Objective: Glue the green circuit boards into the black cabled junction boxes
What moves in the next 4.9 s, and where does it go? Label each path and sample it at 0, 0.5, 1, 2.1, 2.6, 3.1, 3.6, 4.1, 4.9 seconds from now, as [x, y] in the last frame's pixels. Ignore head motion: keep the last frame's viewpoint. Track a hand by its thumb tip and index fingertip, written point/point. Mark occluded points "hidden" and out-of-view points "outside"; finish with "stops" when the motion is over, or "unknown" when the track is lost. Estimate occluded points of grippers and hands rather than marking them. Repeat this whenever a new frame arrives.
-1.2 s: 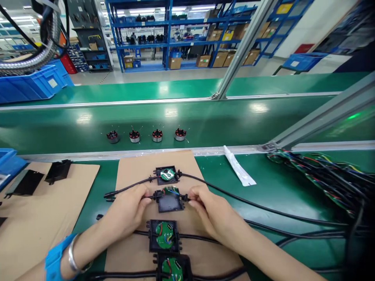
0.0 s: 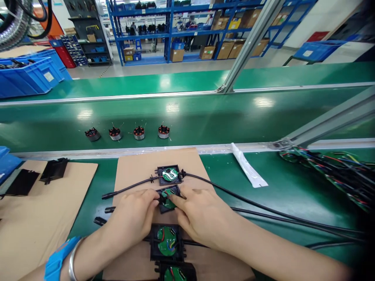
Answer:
black cabled junction box with green circuit board: [169, 174] [169, 174] [169, 174] [169, 174] [169, 174] [169, 174] [169, 176] [171, 175] [168, 183]
black cabled junction box with green circuit board: [169, 198] [165, 203] [166, 206] [168, 206] [169, 204] [168, 207] [165, 210] stops
left hand: [154, 200]/[160, 200] [151, 203]/[145, 218] [144, 211]/[155, 198] [160, 221]/[172, 221] [161, 222]/[176, 211] [158, 224]/[176, 208] [152, 180]/[153, 175] [160, 172]/[157, 172] [151, 179]/[153, 182]
right hand: [180, 209]/[173, 203] [176, 214]/[169, 206] [176, 220]/[170, 213] [186, 202]/[189, 219] [186, 212]/[187, 218] [186, 209]/[184, 214] [191, 176]/[184, 168] [194, 179]/[178, 175] [177, 193]/[176, 195]

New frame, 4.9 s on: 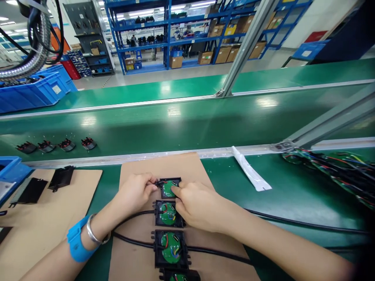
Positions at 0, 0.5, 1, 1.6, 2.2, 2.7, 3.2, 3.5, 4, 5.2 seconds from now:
black cabled junction box with green circuit board: [170, 188] [170, 190] [170, 192] [173, 191] [173, 190] [175, 190] [175, 191] [166, 193] [161, 195] [165, 200]
black cabled junction box with green circuit board: [171, 248] [171, 248] [171, 248] [171, 248] [171, 248] [171, 248] [171, 248] [171, 248] [171, 248] [163, 255]
left hand: [154, 185]/[156, 188] [149, 192]/[152, 193] [153, 203]/[163, 187] [164, 198]/[169, 200] [161, 200]/[175, 192] [162, 200]/[180, 195] [162, 195]/[178, 187] [148, 190]/[151, 191] [152, 192]/[155, 194] [145, 247]/[147, 249]
right hand: [179, 198]/[178, 201] [180, 201]/[179, 203] [181, 202]/[179, 204] [187, 197]/[189, 203] [191, 189]/[189, 194] [188, 191]/[184, 194] [186, 187]/[184, 191] [174, 199]/[166, 191] [158, 196]/[164, 197] [155, 269]/[163, 272]

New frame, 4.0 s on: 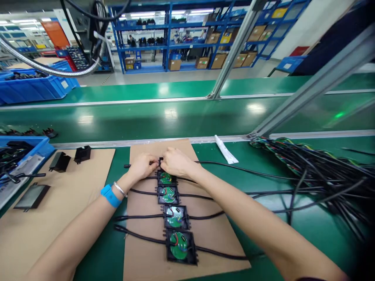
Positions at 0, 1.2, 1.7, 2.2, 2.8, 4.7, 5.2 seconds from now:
black cabled junction box with green circuit board: [175, 216] [175, 216] [171, 220] [175, 220] [168, 167] [143, 122] hidden
black cabled junction box with green circuit board: [180, 246] [180, 246] [180, 246] [180, 246] [167, 188] [137, 130] [137, 130]
left hand: [157, 164]/[159, 166] [154, 195]/[154, 198] [156, 221]/[161, 222] [150, 254]/[152, 223] [149, 188]/[146, 181] [132, 126]/[130, 120] [125, 141]/[126, 135]
right hand: [163, 164]/[166, 167] [162, 201]/[166, 207] [157, 241]/[162, 241] [214, 270]/[203, 220] [205, 191]/[197, 176] [192, 100]/[195, 97] [134, 126]/[136, 123]

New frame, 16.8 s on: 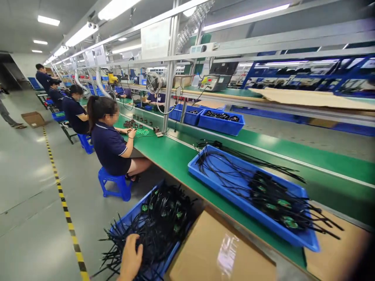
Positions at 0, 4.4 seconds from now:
blue crate full of black cabled circuit boards: [154, 233] [130, 231]
left hand: [139, 245]/[139, 237] outside

